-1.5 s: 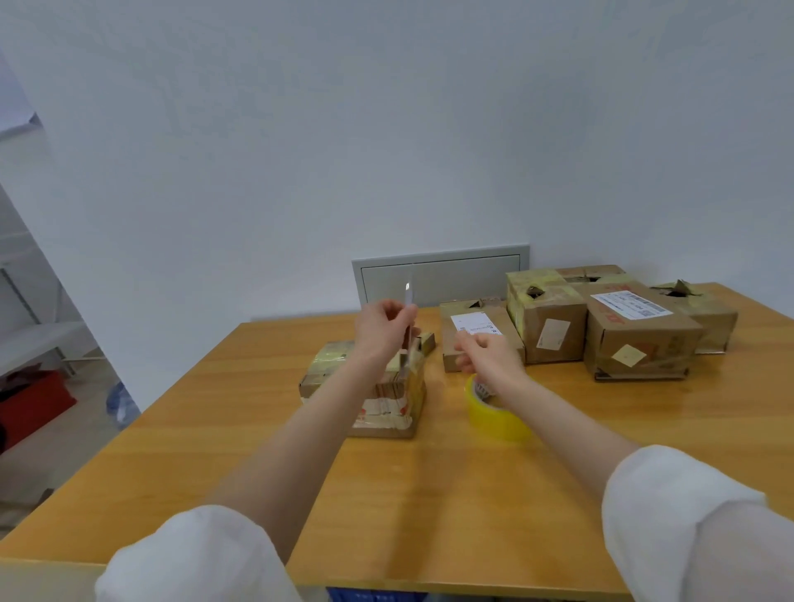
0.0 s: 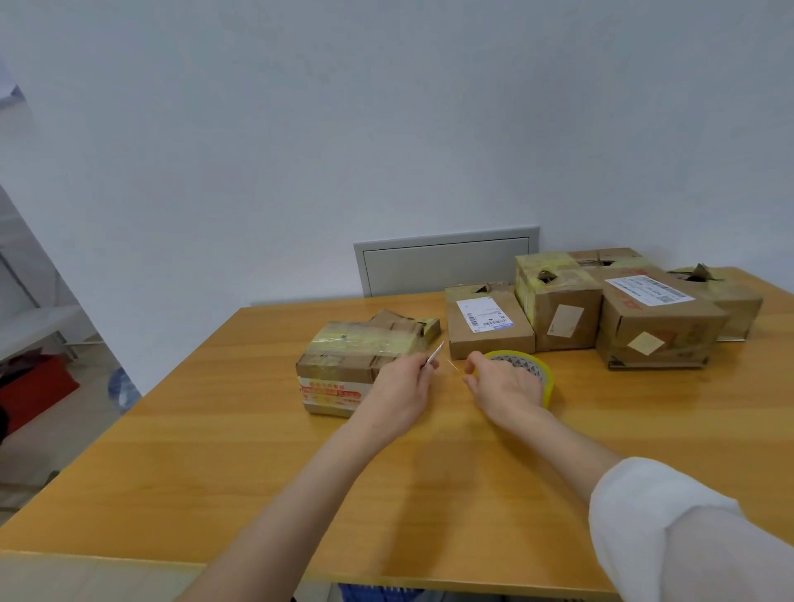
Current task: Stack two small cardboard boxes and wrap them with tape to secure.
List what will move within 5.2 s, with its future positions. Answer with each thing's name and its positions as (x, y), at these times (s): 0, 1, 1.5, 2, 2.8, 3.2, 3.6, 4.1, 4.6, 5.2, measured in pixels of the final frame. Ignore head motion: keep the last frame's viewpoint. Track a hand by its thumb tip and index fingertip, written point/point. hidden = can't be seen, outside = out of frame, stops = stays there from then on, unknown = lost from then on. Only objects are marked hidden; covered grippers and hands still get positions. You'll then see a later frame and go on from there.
yellow tape roll: (519, 379) (522, 378) (522, 379) (523, 379) (520, 379) (517, 382) (518, 383) (514, 388) (528, 391) (533, 388)
slim metal utility knife: (426, 364) (431, 380) (431, 380) (429, 380) (430, 398) (431, 408) (444, 416) (463, 428) stops
left hand: (430, 358)/(436, 367) (419, 389)/(428, 369) (419, 389)/(428, 370) (414, 393)/(424, 382) (412, 395)/(418, 392) (420, 407)/(421, 411) (408, 399)/(417, 394) (449, 363)/(449, 343) (506, 355)/(510, 351) (500, 351)/(510, 347)
right hand: (466, 366)/(472, 365) (466, 357)/(471, 361) (466, 357)/(469, 362) (469, 358)/(468, 363) (464, 358)/(468, 365) (467, 353)/(472, 360) (466, 353)/(472, 361) (491, 362)/(485, 362) (504, 365)/(505, 371) (512, 373)/(510, 376)

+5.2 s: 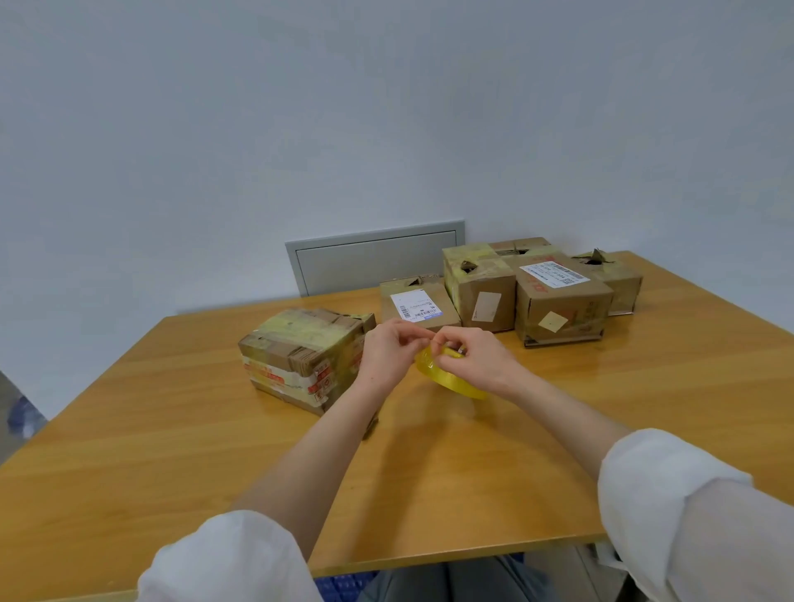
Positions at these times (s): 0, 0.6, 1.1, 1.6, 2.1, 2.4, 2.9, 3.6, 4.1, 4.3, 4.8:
taped cardboard box bundle with red and white band: (303, 359) (303, 359) (303, 359) (303, 359) (303, 359) (303, 359) (299, 361) (298, 366) (298, 384) stops
yellow tape roll: (453, 370) (453, 372) (453, 375) (464, 371) (465, 354) (508, 360) stops
slim metal utility knife: (372, 425) (372, 425) (372, 425) (378, 407) (381, 398) (382, 394) (431, 393) stops
left hand: (425, 338)/(433, 334) (408, 338)/(406, 325) (415, 339)/(405, 317) (435, 350)/(432, 343) (429, 346)/(432, 347) (374, 394)/(379, 380) (332, 313)/(346, 313) (251, 337)/(253, 355) (282, 348)/(275, 327) (283, 350)/(276, 329) (280, 351)/(268, 331)
right hand: (435, 358)/(433, 360) (426, 356)/(426, 343) (423, 352)/(420, 354) (436, 341)/(432, 345) (445, 357)/(442, 322) (474, 383)/(463, 353) (387, 328)/(381, 322) (323, 324)/(354, 315) (287, 344)/(293, 321) (287, 345)/(295, 322) (291, 347)/(299, 323)

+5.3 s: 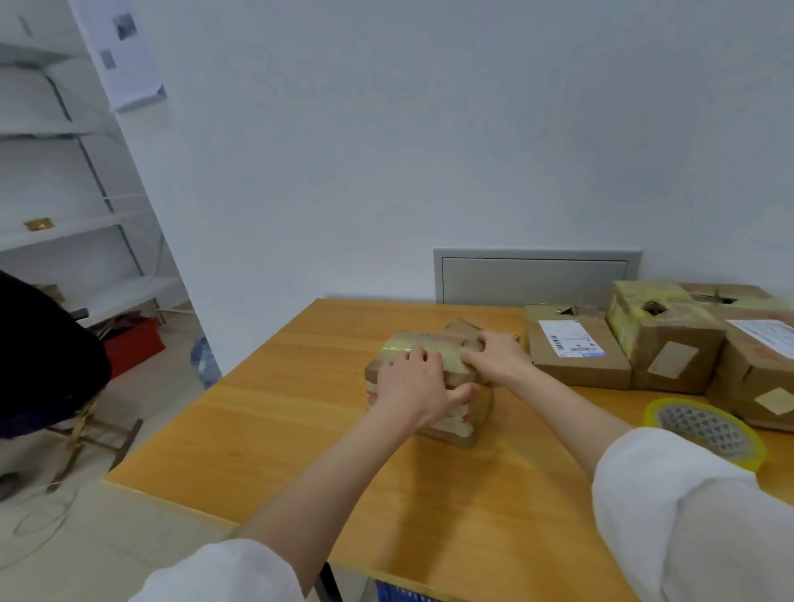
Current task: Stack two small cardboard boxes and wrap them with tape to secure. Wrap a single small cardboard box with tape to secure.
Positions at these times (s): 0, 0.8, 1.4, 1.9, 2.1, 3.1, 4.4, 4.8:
taped cardboard box bundle with red and white band: (431, 382) (344, 317) stops
small flat cardboard box: (465, 329) (465, 329) (465, 329) (489, 345) (486, 348) (479, 418) stops
left hand: (473, 381)/(434, 359) (349, 320)/(347, 311) (397, 322)/(403, 302) (481, 343)/(472, 313) (478, 330)/(483, 313) (471, 404)/(468, 386) (502, 445)/(510, 394) (471, 402)/(475, 368)
right hand: (459, 350)/(470, 343) (377, 342)/(375, 328) (437, 344)/(426, 338) (514, 347)/(523, 337) (496, 348)/(512, 336) (516, 422)/(523, 416) (522, 414)/(510, 400) (489, 438)/(518, 395)

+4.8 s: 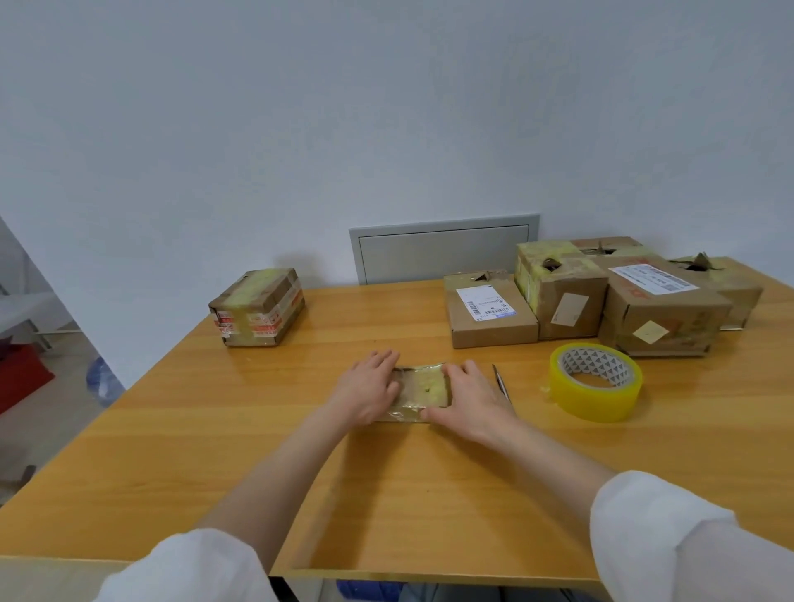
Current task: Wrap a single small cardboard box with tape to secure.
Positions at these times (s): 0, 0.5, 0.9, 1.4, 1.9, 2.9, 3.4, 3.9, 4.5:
yellow tape roll: (595, 381) (595, 381) (608, 375) (579, 351) (481, 352) (452, 346) (476, 338) (511, 356) (515, 372)
slim metal utility knife: (502, 389) (502, 389) (502, 389) (561, 407) (566, 407) (589, 407) stops
left hand: (396, 378)/(398, 344) (412, 387)/(412, 366) (478, 376)/(474, 346) (551, 415)/(547, 407) (387, 360)/(386, 338) (405, 314)/(409, 325) (373, 303)/(378, 310) (336, 318)/(342, 324) (342, 357)/(347, 364)
right hand: (416, 411)/(441, 364) (419, 410)/(433, 374) (522, 357)/(533, 337) (570, 355)/(577, 347) (476, 349)/(481, 353) (432, 324)/(449, 342) (445, 309)/(462, 326) (467, 327)/(497, 349) (467, 349)/(485, 354)

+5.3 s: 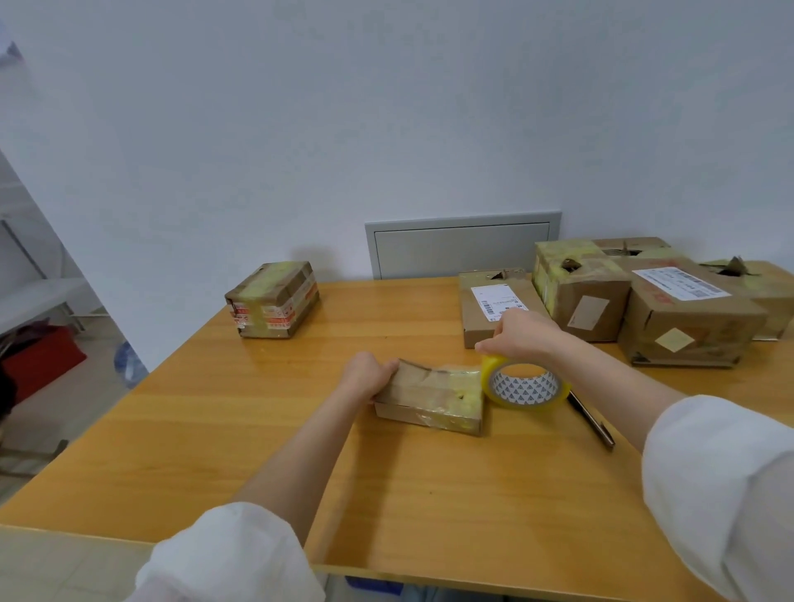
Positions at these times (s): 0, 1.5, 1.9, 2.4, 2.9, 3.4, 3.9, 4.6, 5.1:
small flat cardboard box: (429, 396) (394, 356) (394, 369) (387, 381) (400, 318) (400, 355) (412, 373) (430, 363) (422, 376)
yellow tape roll: (525, 376) (506, 357) (482, 379) (482, 384) (460, 306) (436, 297) (470, 355) (479, 349) (470, 351)
left hand: (397, 360)/(379, 382) (347, 316)/(349, 338) (350, 339)/(351, 352) (457, 372)/(428, 332) (417, 317)/(408, 298) (396, 308)/(402, 283) (372, 336)/(382, 327) (409, 310)/(398, 334) (387, 321)/(388, 348)
right hand: (478, 345)/(504, 350) (464, 328)/(487, 334) (440, 342)/(466, 349) (441, 337)/(467, 353) (447, 270)/(446, 259) (436, 259)/(438, 260) (438, 321)/(438, 316) (451, 321)/(450, 315) (455, 313)/(445, 312)

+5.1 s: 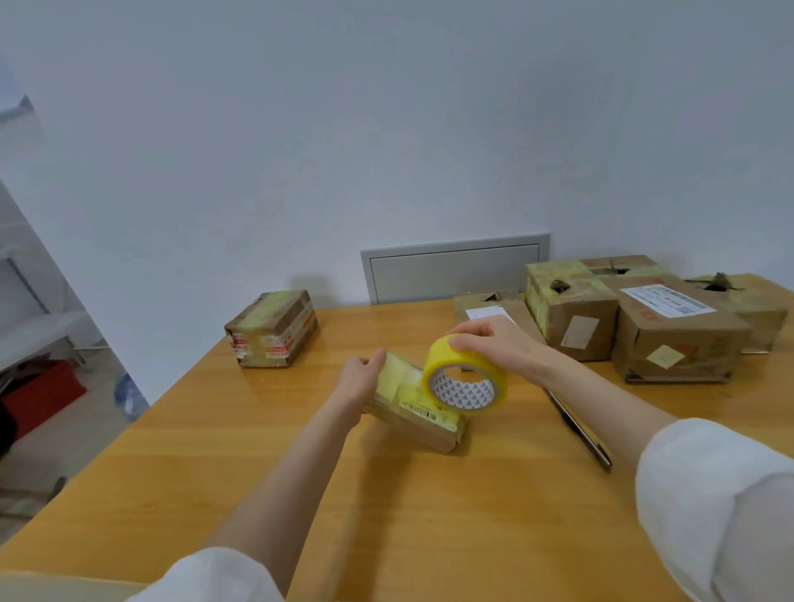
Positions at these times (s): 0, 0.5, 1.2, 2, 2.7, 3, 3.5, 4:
small flat cardboard box: (416, 402) (404, 390) (395, 387) (392, 419) (385, 404) (401, 390) (418, 399) (406, 399)
yellow tape roll: (464, 375) (496, 379) (510, 387) (490, 406) (479, 367) (447, 310) (452, 345) (470, 397)
left hand: (383, 347)/(385, 374) (367, 348)/(376, 366) (355, 352)/(367, 368) (463, 443)/(428, 386) (444, 406)/(429, 367) (426, 360)/(416, 334) (395, 347)/(393, 339) (381, 358)/(383, 351)
right hand: (448, 337)/(438, 337) (469, 346)/(465, 343) (466, 358)/(466, 360) (437, 386)/(451, 377) (472, 367)/(478, 339) (425, 298)/(439, 264) (432, 328)/(428, 302) (435, 374)/(429, 354)

